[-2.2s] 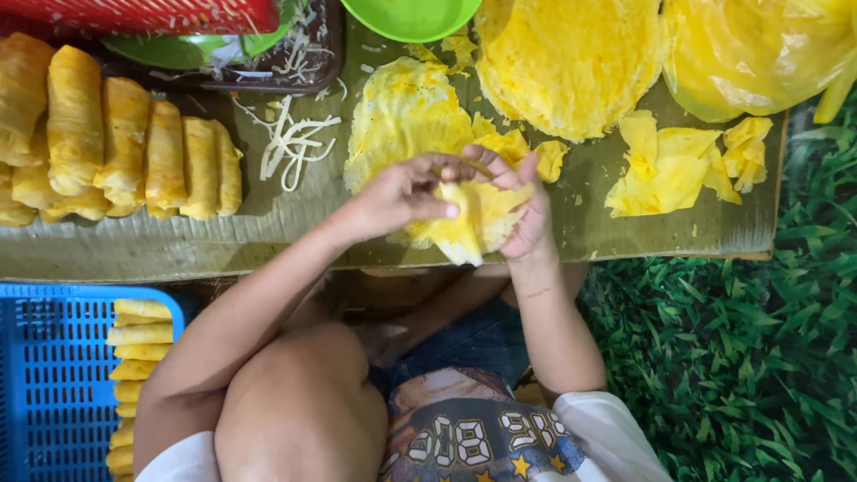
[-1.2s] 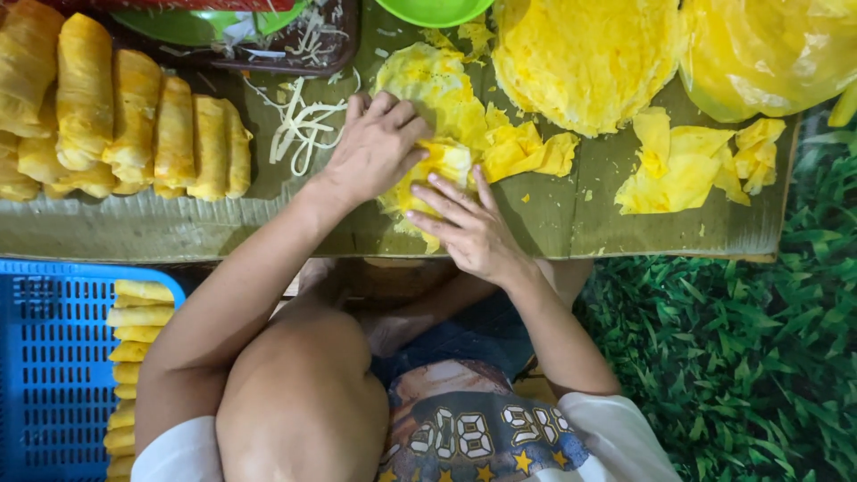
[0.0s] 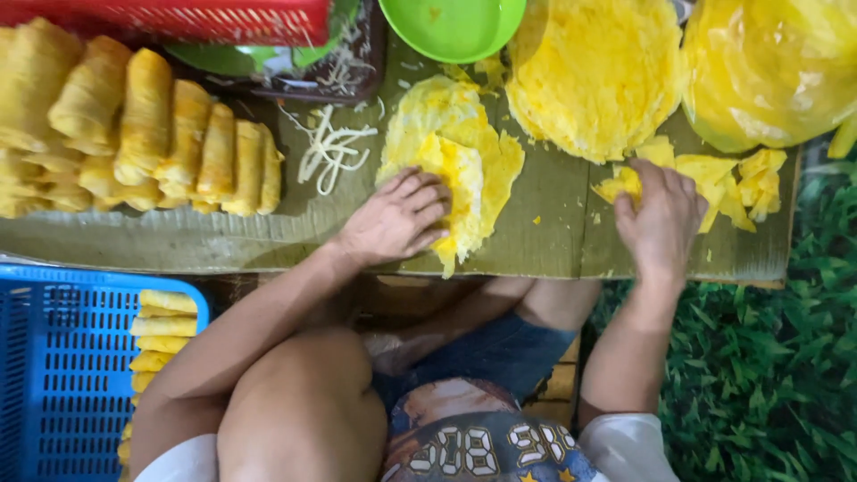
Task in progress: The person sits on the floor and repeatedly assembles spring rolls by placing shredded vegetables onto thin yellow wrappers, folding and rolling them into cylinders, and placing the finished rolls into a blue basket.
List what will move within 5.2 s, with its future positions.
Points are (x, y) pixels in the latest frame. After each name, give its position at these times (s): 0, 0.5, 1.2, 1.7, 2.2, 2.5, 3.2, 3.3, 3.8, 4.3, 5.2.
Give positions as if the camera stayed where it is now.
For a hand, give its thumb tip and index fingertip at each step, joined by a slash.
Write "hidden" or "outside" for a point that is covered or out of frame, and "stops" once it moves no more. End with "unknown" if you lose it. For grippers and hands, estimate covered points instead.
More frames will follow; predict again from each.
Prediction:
yellow spring roll wrapper: (449, 154) (449, 154) (449, 154) (449, 154) (449, 154) (449, 154) (448, 145) (446, 145) (450, 148) (456, 144) (461, 141)
torn yellow and white wrapper piece: (451, 187) (437, 187) (441, 189) (444, 161) (444, 161) (444, 161) (445, 156) (443, 156) (449, 158) (454, 159) (461, 156)
handful of shredded vegetables: hidden hidden outside (422, 75) (447, 186) (454, 185) (447, 199) (456, 209) (459, 207) hidden hidden
left hand: (450, 236)/(450, 205) (448, 235)/(454, 200) (448, 229)/(452, 201) (435, 219)/(419, 216) (428, 213)/(421, 208) (441, 212)/(431, 213) (450, 229)/(438, 225) (453, 229)/(441, 223) (454, 248)/(465, 184) (451, 215)/(447, 204) (452, 211)/(441, 208)
right hand: (624, 192)/(636, 160) outside/(331, 3) outside/(222, 1) (417, 59)/(391, 55) (450, 207)/(442, 201) (473, 198)/(465, 198) (458, 212)/(445, 191) (453, 241)/(448, 202) (479, 225)/(461, 195) (459, 218)/(458, 203) (452, 208)/(460, 189)

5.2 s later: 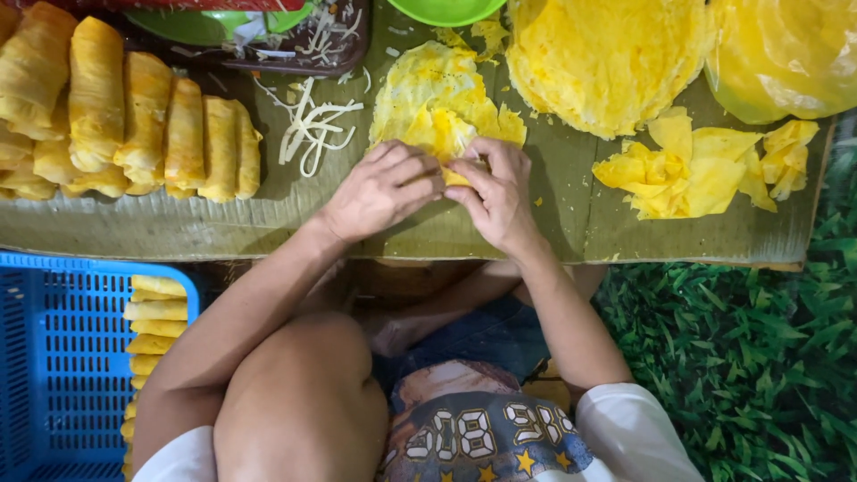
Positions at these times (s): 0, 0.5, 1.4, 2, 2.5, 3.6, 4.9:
yellow spring roll wrapper: (442, 118) (439, 114) (438, 110) (456, 109) (463, 116) (448, 130) (446, 134)
left hand: (443, 193)/(431, 189) (439, 167)/(433, 158) (391, 167)/(388, 153) (420, 160)/(436, 154) (429, 166)/(449, 160) (439, 173)/(436, 146) (446, 180)/(457, 159)
right hand: (444, 188)/(453, 167) (453, 161)/(456, 157) (455, 164)/(423, 158) (462, 161)/(443, 145) (501, 160)/(484, 147) (461, 176)/(467, 146) (419, 49)/(440, 24)

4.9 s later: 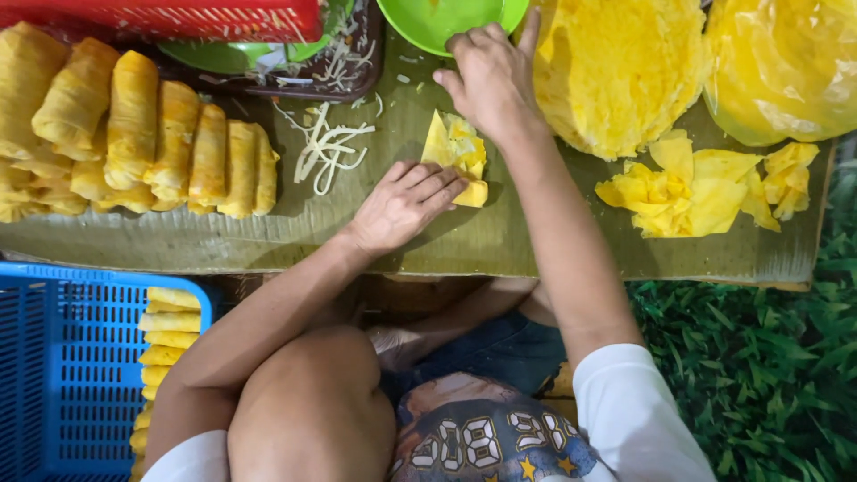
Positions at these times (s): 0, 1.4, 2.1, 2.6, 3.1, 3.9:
yellow spring roll wrapper: (457, 161) (459, 175) (458, 192) (456, 178) (459, 173) (461, 168)
left hand: (454, 199)/(465, 179) (462, 219)/(461, 197) (460, 220)/(457, 201) (459, 218)/(455, 193) (446, 206)/(447, 189) (449, 189)/(451, 163)
right hand: (430, 76)/(450, 53) (475, 210)/(470, 136) (455, 196)/(428, 135) (466, 222)/(463, 206) (476, 199)/(465, 184) (466, 190)/(469, 166)

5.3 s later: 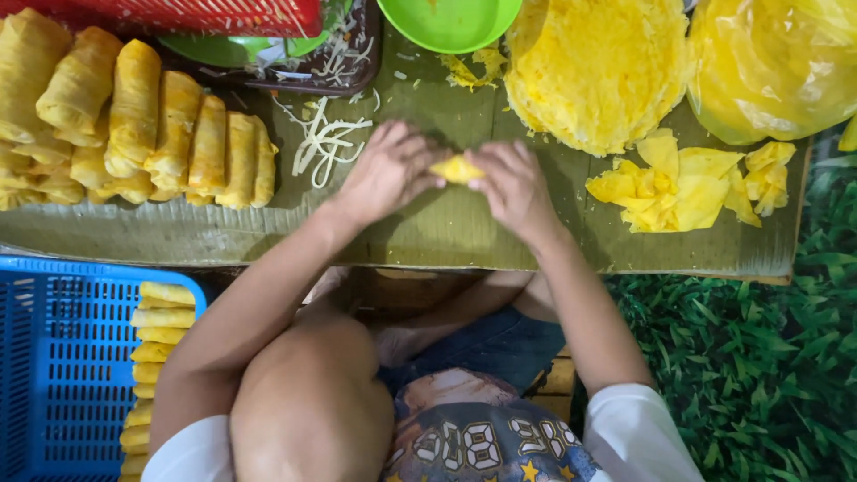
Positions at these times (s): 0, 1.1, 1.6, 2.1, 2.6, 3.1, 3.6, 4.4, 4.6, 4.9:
yellow spring roll wrapper: (457, 169) (451, 208) (449, 201) (448, 194) (451, 172) stops
pale vegetable strand: hidden hidden hidden hidden hidden (346, 128) (368, 122) hidden hidden hidden
left hand: (448, 190)/(446, 158) (414, 171)/(424, 133) (408, 170)/(420, 131) (412, 171)/(421, 130) (352, 127)/(341, 101) (321, 135)/(320, 134) (349, 127)/(343, 132) (475, 475)/(487, 463) (445, 456)/(468, 445) (427, 403)/(485, 405)
right hand: (473, 177)/(466, 161) (399, 296)/(420, 215) (397, 271)/(423, 195) (402, 245)/(426, 176) (448, 191)/(462, 145) (450, 193)/(457, 151) stops

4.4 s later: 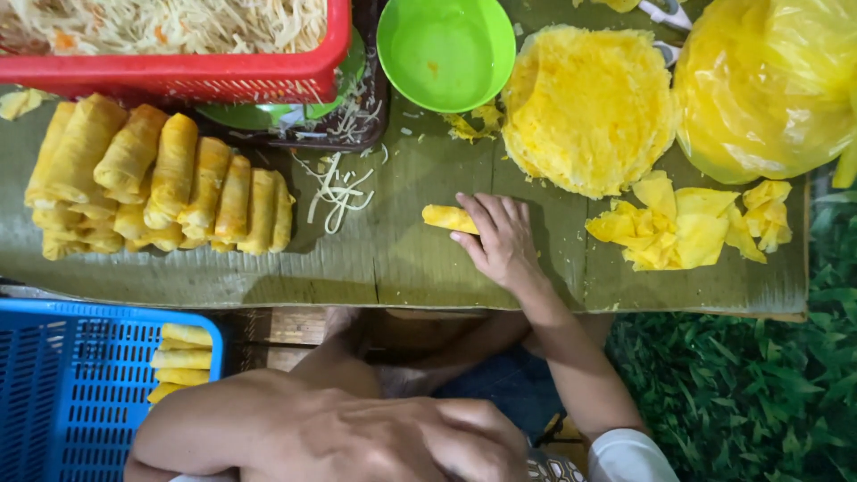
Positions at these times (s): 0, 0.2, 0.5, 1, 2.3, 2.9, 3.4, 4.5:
yellow spring roll wrapper: (453, 220) (454, 220) (455, 219) (473, 226) (27, 184) (28, 197) (41, 211) (41, 211)
tiny yellow wrapper flake: hidden hidden hidden hidden (583, 155) (514, 168) hidden hidden
bunch of yellow spring rolls: (127, 154) (127, 154) (127, 154) (127, 154) (127, 154) (127, 154) (127, 154) (115, 188)
left hand: outside outside (419, 450)/(478, 452) (473, 257)/(490, 207) (56, 194)/(66, 175) (4, 181)/(39, 189) outside/(11, 124) (85, 189)/(75, 139)
right hand: (453, 234)/(460, 196) (454, 238)/(459, 200) (457, 236)/(461, 201) (542, 185)/(571, 137) (562, 158)/(571, 146) (494, 168)/(500, 155) (244, 182)/(238, 157) (120, 175)/(152, 125)

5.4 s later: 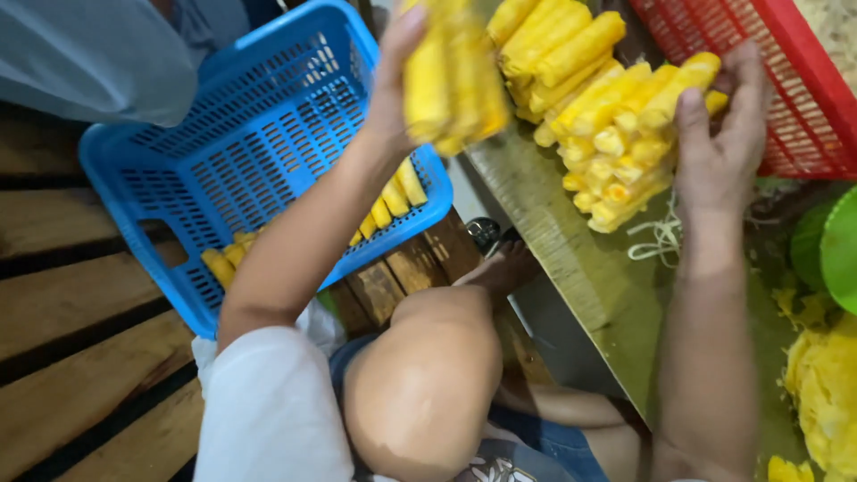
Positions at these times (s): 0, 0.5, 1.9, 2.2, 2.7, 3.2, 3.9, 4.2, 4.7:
bunch of yellow spring rolls: (451, 74) (373, 184) (383, 194) (384, 192) (388, 197) (379, 191) (381, 194) (382, 195) (365, 186)
left hand: (417, 18)/(462, 18) (372, 148)/(360, 148) (386, 184)/(372, 172) (381, 181)/(376, 150) (407, 157)/(399, 155) (362, 161)/(342, 153) (358, 208)/(340, 174) (357, 218)/(339, 186) (700, 130)/(698, 56)
right hand: (694, 93)/(741, 42) (387, 198)/(390, 167) (409, 195)/(400, 168) (414, 199)/(403, 182) (418, 222)/(425, 215) (421, 223)/(424, 202) (427, 233)/(428, 211) (438, 247)/(435, 223) (763, 140)/(765, 128)

